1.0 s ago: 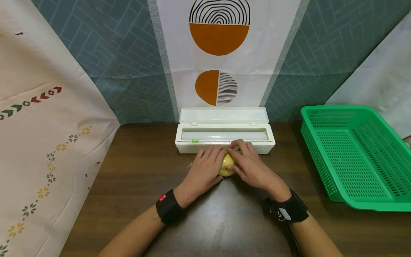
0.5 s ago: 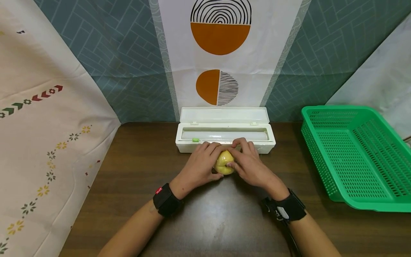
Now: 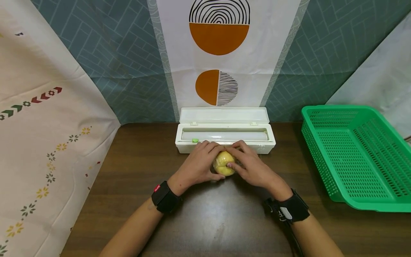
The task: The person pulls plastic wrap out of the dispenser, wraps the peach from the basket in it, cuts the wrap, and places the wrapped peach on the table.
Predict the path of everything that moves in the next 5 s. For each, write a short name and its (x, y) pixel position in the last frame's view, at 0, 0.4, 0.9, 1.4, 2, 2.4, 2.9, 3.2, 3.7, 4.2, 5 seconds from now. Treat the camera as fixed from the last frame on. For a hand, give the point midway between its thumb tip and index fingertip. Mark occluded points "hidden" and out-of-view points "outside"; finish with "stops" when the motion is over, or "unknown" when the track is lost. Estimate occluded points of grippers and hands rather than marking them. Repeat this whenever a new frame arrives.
right hand: (224, 157) (222, 167) (224, 163) (225, 160) stops

